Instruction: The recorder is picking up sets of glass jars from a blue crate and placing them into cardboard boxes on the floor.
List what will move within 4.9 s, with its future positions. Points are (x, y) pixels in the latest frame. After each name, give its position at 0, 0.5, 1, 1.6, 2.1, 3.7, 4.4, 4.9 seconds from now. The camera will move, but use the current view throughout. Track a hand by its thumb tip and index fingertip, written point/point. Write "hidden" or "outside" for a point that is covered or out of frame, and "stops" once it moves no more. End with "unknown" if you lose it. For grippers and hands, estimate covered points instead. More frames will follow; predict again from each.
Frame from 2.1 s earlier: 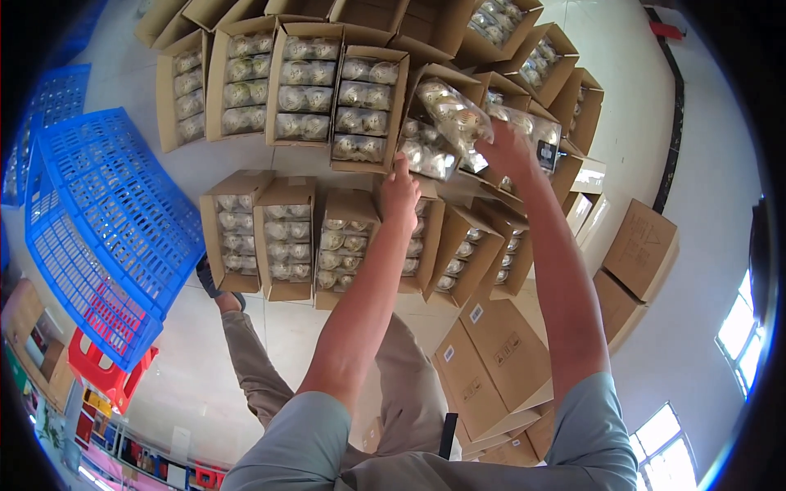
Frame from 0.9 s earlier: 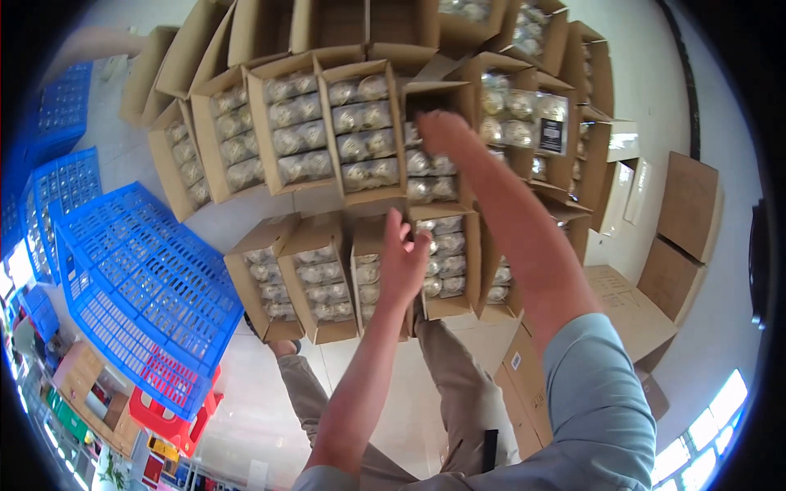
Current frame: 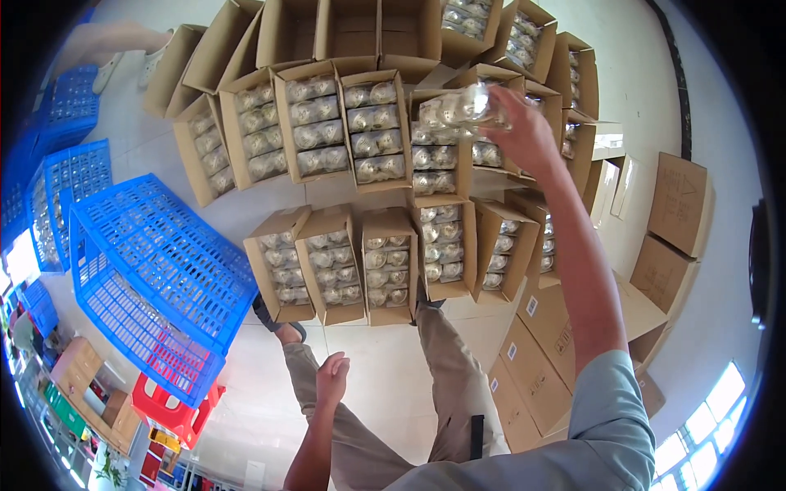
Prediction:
clear pack of gold balls with black label: (463, 110) (488, 146) stops
left hand: (345, 365)/(343, 357) (349, 377)/(347, 368) (331, 415)/(331, 405) (214, 438)/(217, 433) (256, 473)/(256, 467) unknown
right hand: (488, 128)/(497, 91) (462, 120)/(454, 86) (485, 380)/(489, 365) (429, 479)/(426, 470) (439, 471)/(441, 466) (439, 490)/(437, 481) (436, 489)/(435, 481) (425, 487)/(423, 480)

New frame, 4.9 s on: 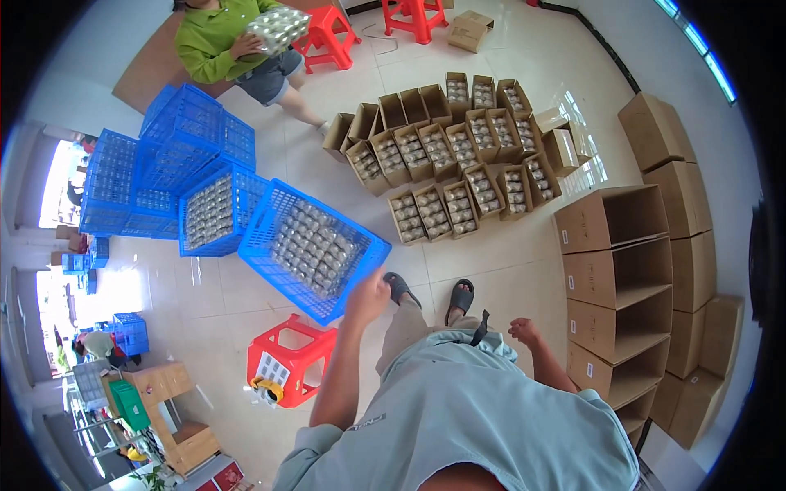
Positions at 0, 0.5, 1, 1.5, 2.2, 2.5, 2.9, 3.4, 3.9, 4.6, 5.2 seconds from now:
left hand: (384, 287)/(382, 269) (336, 325)/(338, 322) (325, 318)/(328, 316) (328, 314)/(331, 313) (330, 309)/(333, 309) (332, 307)/(334, 306) (330, 307)/(333, 305) (331, 306)/(334, 306) (331, 303)/(335, 303) (331, 329)/(332, 326) (363, 310)/(366, 307)
right hand: (512, 326)/(509, 326) (494, 300)/(491, 298) (460, 295)/(461, 292) (460, 303)/(461, 300) (463, 309)/(463, 306) (465, 312)/(466, 309) (463, 308)/(462, 306) (460, 302)/(461, 299) (461, 304)/(461, 302) (463, 302)/(463, 300) (498, 290)/(498, 289)

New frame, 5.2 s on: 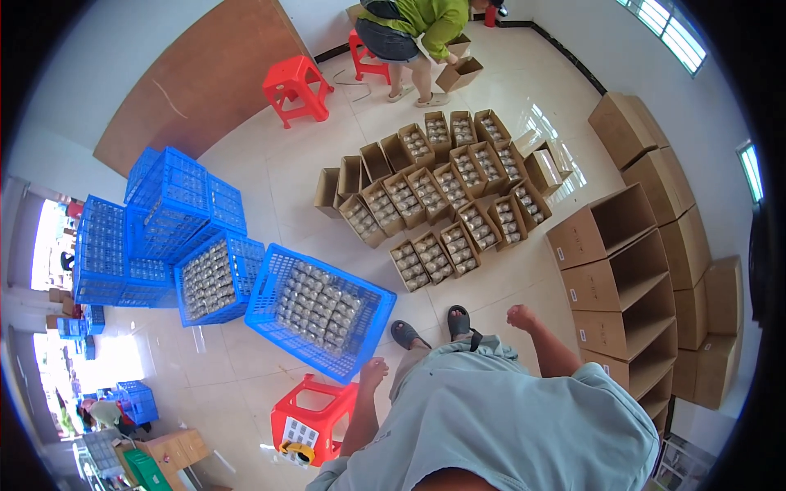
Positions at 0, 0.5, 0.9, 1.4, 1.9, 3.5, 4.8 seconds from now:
pair of open cardboard boxes: (457, 68) (457, 68) (457, 68) (457, 68) (457, 68) (457, 68) (351, 292)
left hand: (383, 364)/(384, 360) (400, 375)/(401, 372) (399, 371)/(400, 368) (394, 370)/(395, 369) (392, 370)/(394, 369) (355, 398)/(356, 395) (379, 409)/(380, 407)
right hand: (506, 319)/(506, 317) (503, 314)/(503, 310) (504, 310)/(506, 310) (496, 308)/(498, 305) (493, 304)/(493, 300) (405, 257)/(408, 254) (369, 312)/(371, 308)

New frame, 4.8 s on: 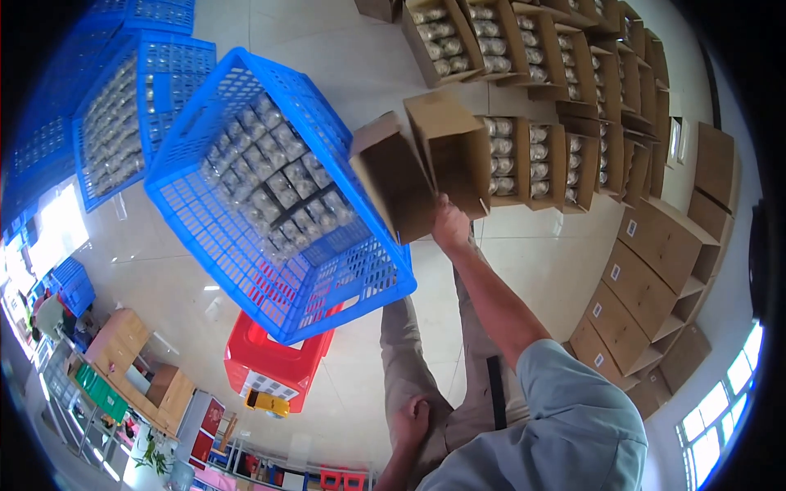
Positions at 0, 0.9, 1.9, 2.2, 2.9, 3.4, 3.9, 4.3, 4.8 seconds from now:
bundle of four clear packs of gold balls: (307, 223) (307, 223) (320, 210) (321, 213) (299, 240) (352, 294) (483, 198) (462, 194) (470, 166)
left hand: (423, 403)/(422, 396) (334, 323)/(333, 318) (298, 228)/(280, 227) (309, 231)/(294, 233) (285, 257)/(271, 261) (337, 358)/(269, 308) (469, 219)/(460, 155) (440, 192)/(432, 148) (436, 166)/(429, 149)
right hand: (436, 211)/(439, 204) (362, 221)/(359, 202) (347, 181)/(358, 187) (338, 190)/(355, 182) (312, 238)/(337, 209) (408, 359)/(452, 277) (475, 256)/(483, 236) (451, 236)/(463, 225) (456, 223)/(469, 221)

